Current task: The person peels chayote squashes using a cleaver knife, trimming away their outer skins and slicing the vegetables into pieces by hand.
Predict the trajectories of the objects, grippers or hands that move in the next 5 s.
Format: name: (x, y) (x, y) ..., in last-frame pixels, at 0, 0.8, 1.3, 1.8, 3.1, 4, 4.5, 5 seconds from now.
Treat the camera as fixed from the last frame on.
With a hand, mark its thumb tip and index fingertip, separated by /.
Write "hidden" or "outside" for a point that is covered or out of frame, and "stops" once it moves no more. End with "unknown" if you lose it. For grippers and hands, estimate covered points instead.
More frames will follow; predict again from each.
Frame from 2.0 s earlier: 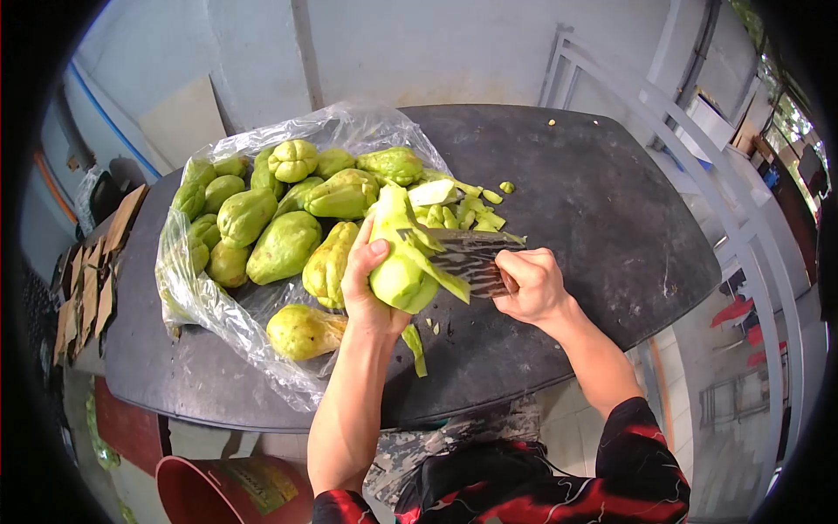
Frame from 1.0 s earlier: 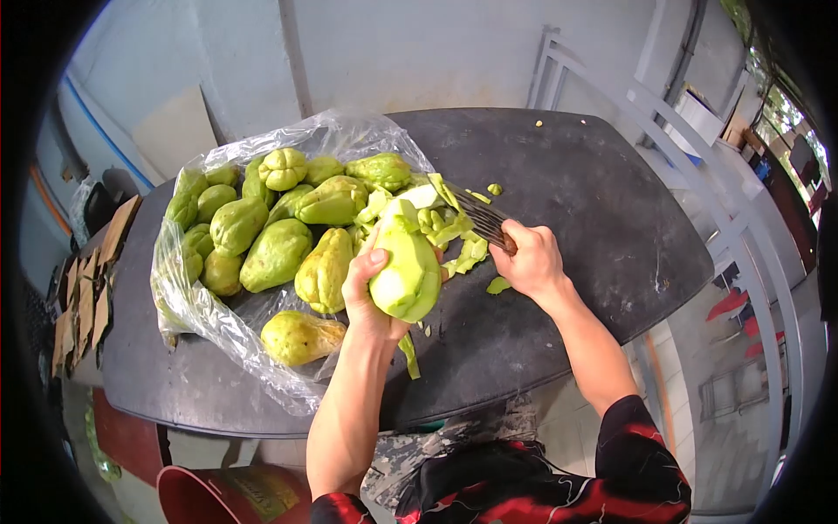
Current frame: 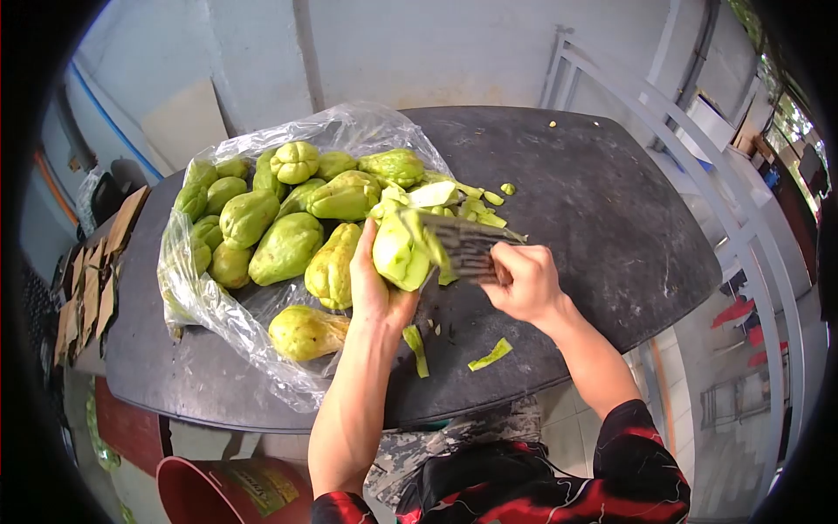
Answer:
partly peeled pale green chayote: (399, 252) (383, 249) (382, 250) (396, 260) (408, 261) (388, 251) (384, 246) (378, 249)
cleaver with dark patterned blade: (467, 248) (451, 281) (462, 263) (461, 271) (472, 242) (444, 292) (452, 278) (457, 274)
left hand: (367, 219)/(396, 210) (348, 226)/(391, 225) (343, 226)/(374, 212) (370, 236)/(402, 212) (381, 250)/(415, 209) (344, 227)/(403, 227) (347, 228)/(391, 224) (346, 229)/(387, 215)
right hand: (483, 275)/(500, 271) (479, 293)/(490, 294) (488, 286)/(500, 283) (492, 289)/(506, 286) (491, 265)/(504, 266) (481, 297)/(495, 299) (488, 287)/(498, 290) (490, 290)/(500, 288)

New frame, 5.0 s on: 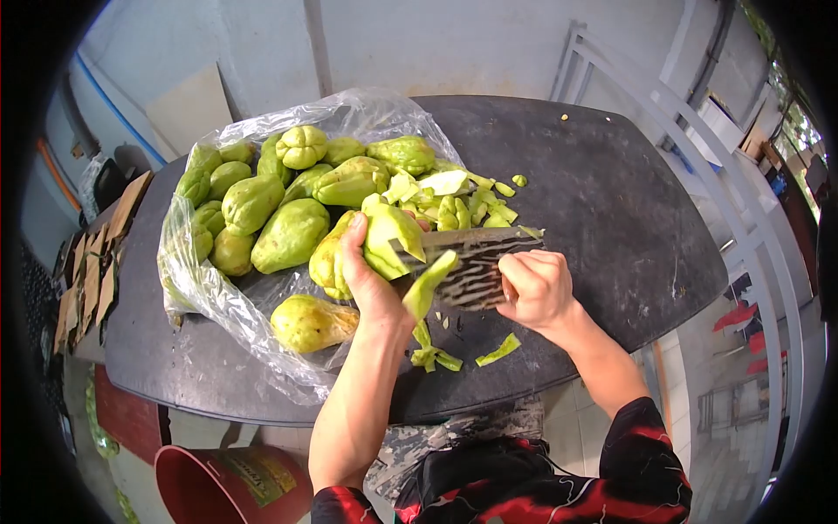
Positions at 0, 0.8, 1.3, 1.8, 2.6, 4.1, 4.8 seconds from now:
partly peeled pale green chayote: (389, 238) (401, 241) (410, 245) (435, 255) (403, 240) (388, 237) (396, 240)
cleaver with dark patterned blade: (469, 267) (472, 266) (482, 264) (485, 237) (455, 283) (469, 267) (475, 261)
left hand: (356, 216)/(399, 203) (371, 221)/(408, 193) (382, 229)/(416, 190) (417, 242)/(440, 195) (356, 214)/(419, 217) (346, 218)/(402, 208) (369, 222)/(404, 192)
right hand: (502, 285)/(513, 283) (498, 289)/(511, 282) (498, 282)/(514, 281) (500, 262)/(514, 261) (494, 292)/(510, 295) (499, 289)/(511, 285) (499, 282)/(514, 278)

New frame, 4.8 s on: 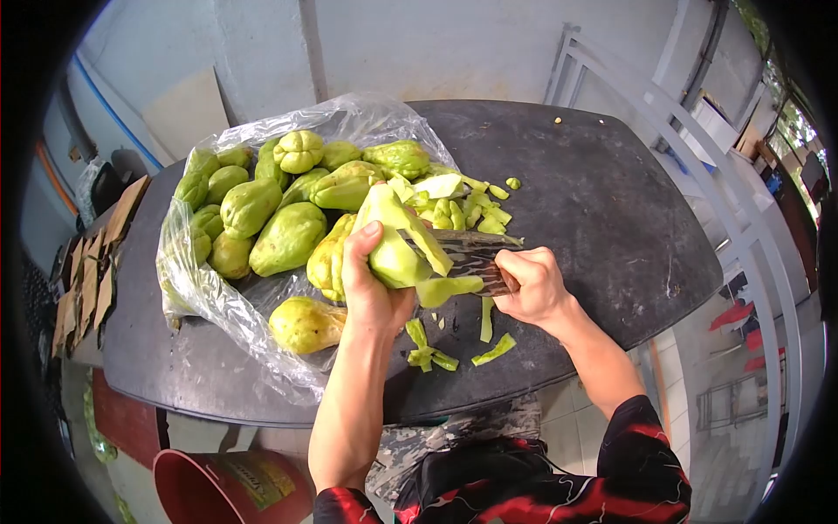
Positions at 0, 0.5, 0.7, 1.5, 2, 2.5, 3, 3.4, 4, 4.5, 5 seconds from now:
partly peeled pale green chayote: (392, 241) (415, 245) (434, 258) (397, 242) (398, 242) (404, 243) (407, 245) (413, 246) (426, 256) (430, 263) (438, 268)
cleaver with dark patterned blade: (469, 262) (465, 266) (477, 239) (448, 285) (451, 280) (476, 258) (473, 263) (470, 275) (492, 223) (479, 235) (483, 237)
left hand: (366, 224)/(399, 195) (399, 241)/(415, 191) (420, 248)/(435, 192) (358, 220)/(398, 210) (363, 227)/(408, 209) (378, 228)/(409, 201) (377, 235)/(415, 199) (394, 243)/(424, 200) (397, 247)/(439, 201) (410, 252)/(436, 205) (420, 257)/(446, 206)
right hand: (493, 282)/(507, 278) (501, 287)/(510, 282) (497, 266)/(508, 263) (487, 290)/(502, 293) (489, 285)/(504, 288) (500, 276)/(521, 276) (497, 280)/(517, 280) (494, 289)/(516, 288) (506, 249)/(523, 251) (498, 261)/(518, 261) (502, 261)/(523, 262)

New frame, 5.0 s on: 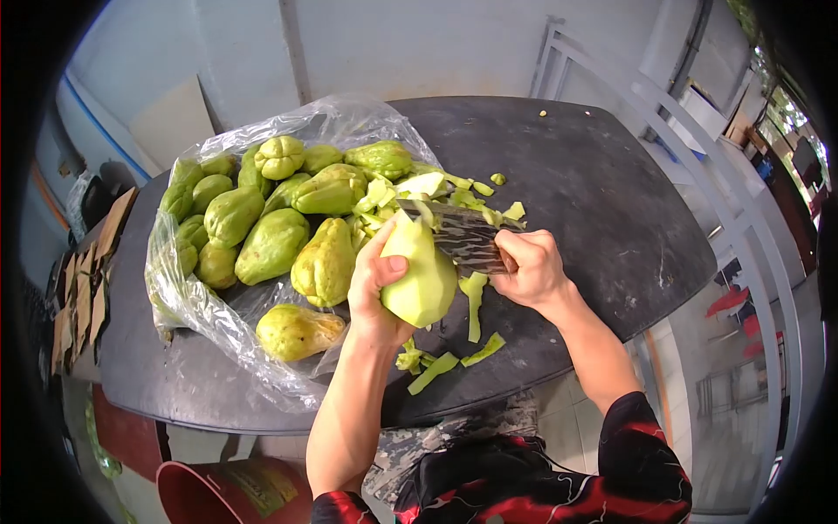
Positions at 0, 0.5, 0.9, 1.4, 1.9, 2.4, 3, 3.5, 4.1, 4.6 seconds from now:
partly peeled pale green chayote: (418, 271) (410, 266) (398, 251) (383, 247) (376, 243) (374, 249) (396, 262) (386, 255) (388, 256) (412, 272)
cleaver with dark patterned blade: (466, 236) (456, 247) (469, 218) (431, 293) (443, 271) (448, 273) (458, 264) (453, 274) (449, 287) (464, 231)
left hand: (396, 261)/(424, 206) (388, 259)/(413, 210) (365, 233)/(405, 205) (345, 224)/(382, 218) (345, 229)/(370, 214) (356, 230)/(378, 202) (374, 251)/(397, 200) (371, 248)/(392, 197) (375, 252)/(396, 197) (393, 262)/(416, 206)
right hand: (486, 260)/(508, 260) (483, 266)/(502, 266) (487, 249)/(501, 246) (474, 295)/(487, 295) (481, 282)/(495, 284) (479, 285)/(499, 285) (487, 279)/(506, 278) (485, 286)/(504, 287) (484, 293)/(504, 290) (487, 252)/(503, 253)

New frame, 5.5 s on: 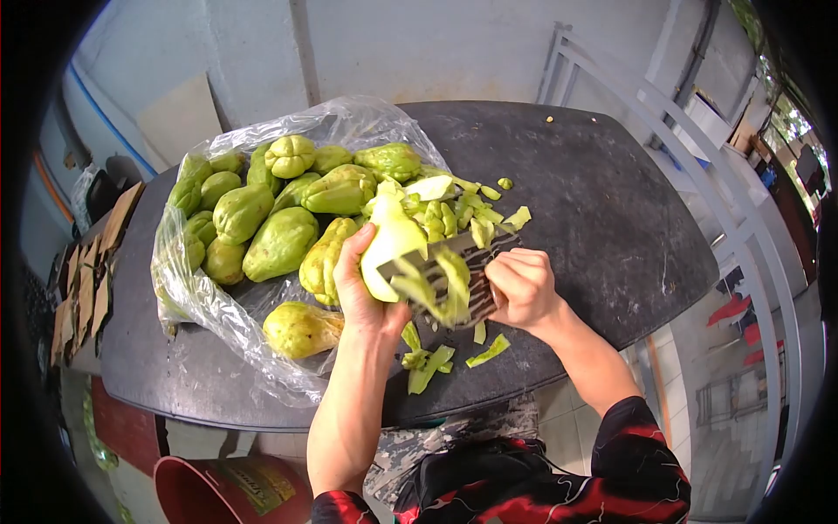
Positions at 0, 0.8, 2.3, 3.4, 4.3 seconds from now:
partly peeled pale green chayote: (392, 249) (406, 261) (389, 248) (402, 264) (474, 276)
cleaver with dark patterned blade: (452, 278) (460, 261) (436, 295) (465, 245) (503, 214)
left hand: (361, 223)/(395, 216) (378, 237)/(410, 216) (348, 228)/(393, 201) (369, 240)/(416, 205) (480, 296)/(486, 212)
right hand: (485, 290)/(504, 288) (487, 280)/(507, 279) (480, 300)/(498, 296) (488, 269)/(507, 267) (518, 245)/(527, 236)

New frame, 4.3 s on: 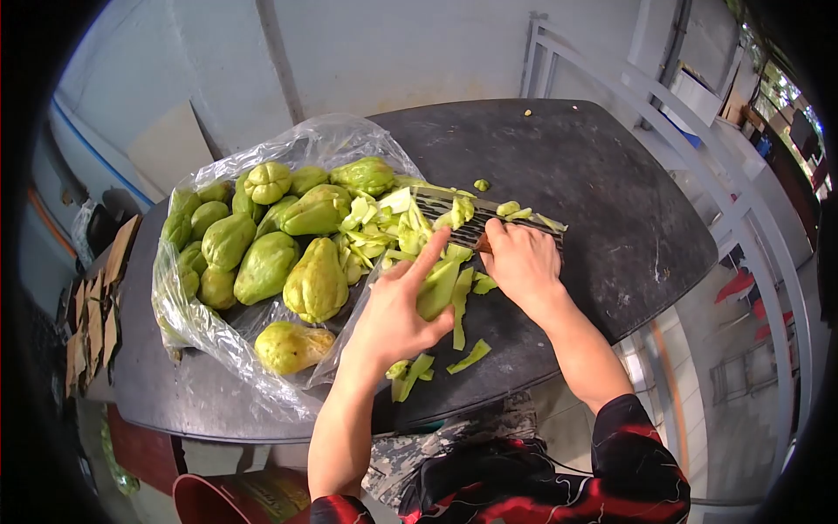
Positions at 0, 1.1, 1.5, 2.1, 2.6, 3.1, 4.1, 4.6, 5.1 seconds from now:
partly peeled pale green chayote: (435, 288) (392, 272) (372, 264) (351, 252) (337, 219) (354, 231) (350, 244) (359, 246) (353, 255)
cleaver with dark patterned blade: (471, 220) (458, 231) (484, 173) (416, 185) (386, 243) (379, 248) (382, 267) (387, 248) (376, 282)
left hand: (445, 306)/(440, 224) (399, 258)/(382, 211) (369, 247)/(370, 219) (321, 228)/(352, 223) (299, 212)/(327, 196) (316, 212)/(331, 199) (308, 221)/(322, 198) (307, 222)/(323, 196) (315, 223)/(332, 203)
right hand: (490, 249)/(497, 239) (498, 262)/(498, 247) (486, 215)/(501, 240) (428, 228)/(449, 246) (409, 275)/(420, 272) (415, 284)/(422, 274) (407, 293)/(419, 295) (413, 284)/(426, 288) (410, 311)/(421, 303)

